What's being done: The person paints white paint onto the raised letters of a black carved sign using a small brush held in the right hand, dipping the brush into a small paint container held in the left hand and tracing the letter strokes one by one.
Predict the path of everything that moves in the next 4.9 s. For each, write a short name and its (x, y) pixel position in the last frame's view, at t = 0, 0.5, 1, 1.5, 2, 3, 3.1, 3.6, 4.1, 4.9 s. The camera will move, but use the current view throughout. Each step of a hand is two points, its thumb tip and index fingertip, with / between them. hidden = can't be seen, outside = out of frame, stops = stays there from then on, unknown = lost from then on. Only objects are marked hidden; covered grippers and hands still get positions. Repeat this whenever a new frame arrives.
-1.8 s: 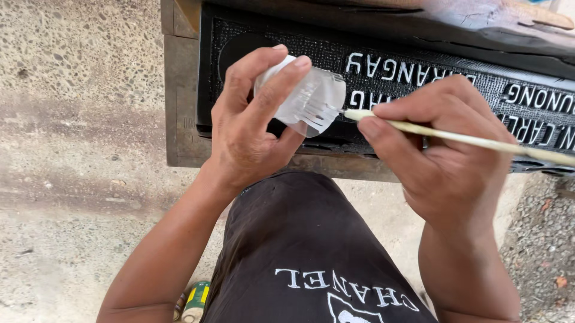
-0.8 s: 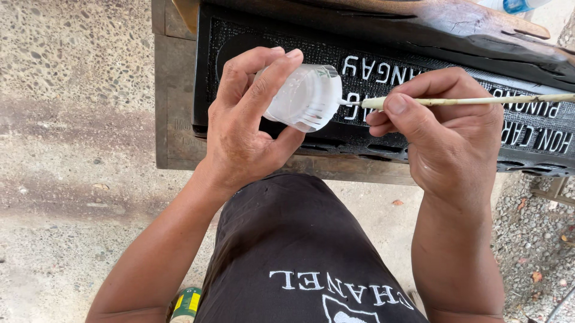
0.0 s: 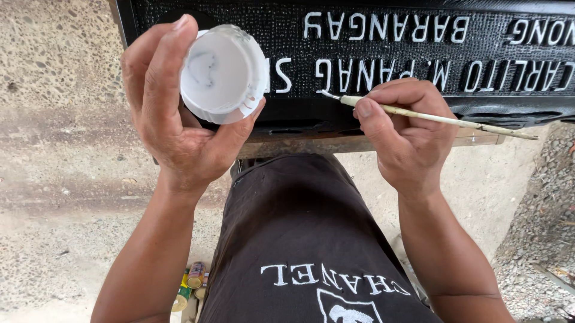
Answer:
clear plastic paint cup: (224, 74) (217, 67) (231, 71) (234, 69) (236, 69) (239, 71) (240, 71) (241, 72) (266, 73) (276, 63)
thin pale paintbrush: (429, 118) (422, 113) (424, 115) (433, 115) (438, 115) (441, 117) (444, 117) (442, 117) (488, 110) (419, 41)
left hand: (255, 99)/(193, 36) (249, 93)/(182, 26) (259, 95)/(204, 33) (263, 95)/(208, 33) (263, 94)/(210, 31) (271, 95)/(217, 33) (271, 95)/(217, 33) (271, 95)/(220, 33) (277, 87)/(244, 34) (289, 82)/(268, 28)
right hand: (366, 105)/(377, 106) (355, 98)/(367, 98) (360, 100)/(371, 99) (369, 99)/(381, 101) (375, 96)/(386, 98) (377, 97)/(390, 103) (379, 97)/(392, 103) (378, 97)/(392, 101) (415, 89)/(426, 89) (308, 61)/(325, 53)

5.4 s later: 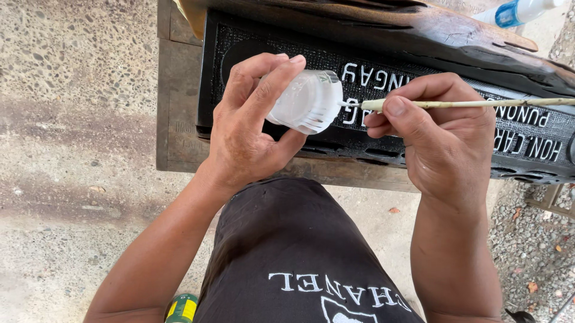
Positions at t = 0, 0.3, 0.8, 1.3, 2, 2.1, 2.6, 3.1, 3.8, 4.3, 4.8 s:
clear plastic paint cup: (302, 100) (296, 99) (274, 99) stops
thin pale paintbrush: (463, 104) (475, 121) (434, 158) (432, 156) (431, 154) (431, 153) (434, 158) (434, 156) (439, 160) (432, 158) (437, 162)
left hand: (307, 119)/(301, 67) (307, 115)/(290, 64) (292, 121)/(270, 65) (288, 122)/(267, 64) stops
right hand: (400, 99)/(399, 103) (442, 114)/(438, 116) (393, 129)/(400, 135) (388, 124)/(395, 130) (389, 121)/(397, 126) (387, 121)/(395, 127) (390, 126)/(400, 131) (389, 124)/(395, 131) (392, 129)/(402, 136) (385, 130)/(395, 135) (386, 132)/(397, 138)

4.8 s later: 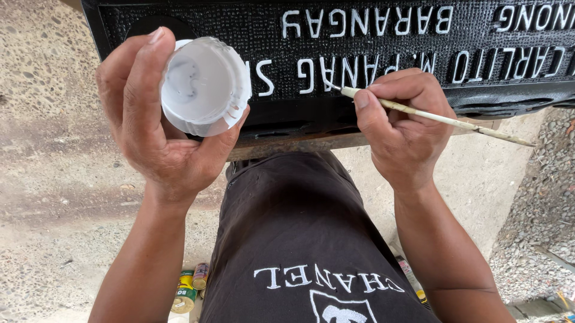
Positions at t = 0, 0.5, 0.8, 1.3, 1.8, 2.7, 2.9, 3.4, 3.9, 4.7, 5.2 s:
clear plastic paint cup: (206, 86) (205, 86) (207, 86) (206, 86) (208, 86) (243, 84) (242, 82) (237, 81) (212, 87) stops
thin pale paintbrush: (430, 116) (430, 114) (434, 117) (430, 116) (433, 119) (367, 74) (418, 64) (430, 66) (429, 112) stops
left hand: (238, 104)/(171, 49) (238, 106)/(172, 49) (238, 104)/(172, 48) (239, 102)/(173, 47) (241, 102)/(177, 48) (260, 97)/(229, 54) (259, 97)/(218, 47) (254, 98)/(208, 46) (240, 100)/(184, 51) stops
right hand: (364, 90)/(378, 95) (366, 89)/(379, 93) (365, 93)/(378, 101) (364, 95)/(378, 99) (367, 98)/(380, 104) (268, 83)/(281, 76) (325, 70)/(332, 64) (370, 67)/(371, 76) (375, 88)/(380, 93) (366, 85)/(374, 86) (371, 82)/(378, 87)

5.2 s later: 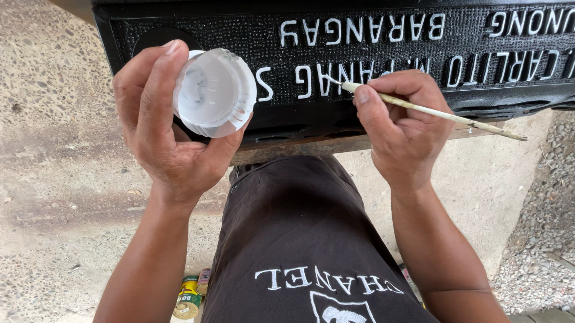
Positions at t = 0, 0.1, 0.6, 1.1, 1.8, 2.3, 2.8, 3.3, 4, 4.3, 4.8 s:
clear plastic paint cup: (214, 93) (213, 93) (216, 93) (242, 90) (240, 92) (240, 88) (220, 92) stops
thin pale paintbrush: (425, 110) (430, 109) (430, 110) (443, 116) (365, 72) (419, 61) (448, 113) (423, 115) stops
left hand: (243, 108)/(186, 57) (242, 107)/(186, 59) (245, 107)/(189, 59) (256, 97)/(215, 52) (260, 104)/(221, 62) (260, 104)/(214, 58) (245, 101)/(193, 61) (245, 110)/(191, 63) stops
right hand: (367, 86)/(375, 91) (370, 86)/(378, 89) (369, 87)/(379, 90) (375, 99)/(386, 95) (268, 87)/(280, 78) (348, 64)/(350, 70) (395, 82)/(399, 86) (369, 86)/(378, 91) (368, 83)/(377, 89) (368, 82)/(377, 88) (369, 84)/(380, 93)

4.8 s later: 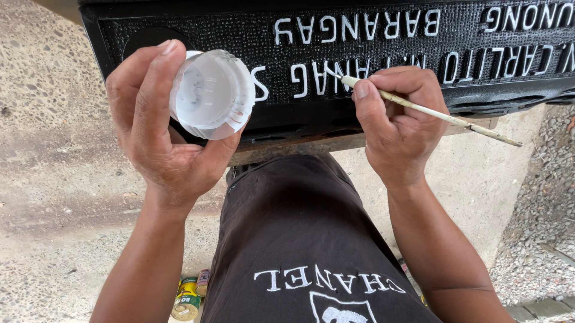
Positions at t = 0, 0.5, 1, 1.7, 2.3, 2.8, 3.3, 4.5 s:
clear plastic paint cup: (211, 94) (211, 93) (211, 94) (218, 91) (240, 85) (238, 84) (237, 84) (210, 92)
thin pale paintbrush: (424, 110) (422, 109) (427, 113) (442, 109) (357, 67) (414, 51) (420, 58) (424, 115)
right hand: (365, 81)/(377, 90) (364, 82)/(375, 87) (362, 86)/(376, 93) (379, 86)/(390, 89) (261, 84)/(276, 76) (321, 61)/(330, 63) (362, 61)/(366, 67) (363, 90)/(374, 97)

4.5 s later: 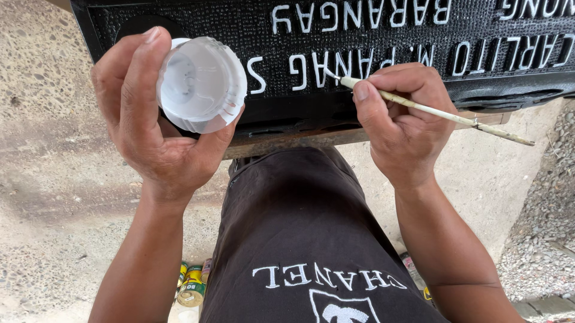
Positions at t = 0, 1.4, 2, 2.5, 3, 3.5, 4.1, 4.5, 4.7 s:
clear plastic paint cup: (202, 85) (203, 83) (205, 84) (206, 83) (207, 82) (240, 90) (334, 113) (336, 125) (335, 123)
thin pale paintbrush: (429, 110) (434, 114) (427, 113) (433, 113) (432, 113) (475, 92) (519, 146) (511, 147) (541, 139)
left hand: (234, 101)/(166, 50) (235, 101)/(168, 45) (237, 99)/(171, 46) (237, 98)/(175, 48) (238, 95)/(177, 46) (258, 97)/(203, 46) (340, 133)/(340, 82) (339, 142)/(340, 101) (336, 147)/(331, 94)
right hand: (365, 83)/(377, 91) (364, 93)/(378, 97) (360, 94)/(370, 96) (366, 92)/(378, 96) (367, 93)/(380, 99) (427, 72)/(428, 84) (377, 127)/(400, 115) (376, 137)/(395, 128) (452, 128)/(454, 118)

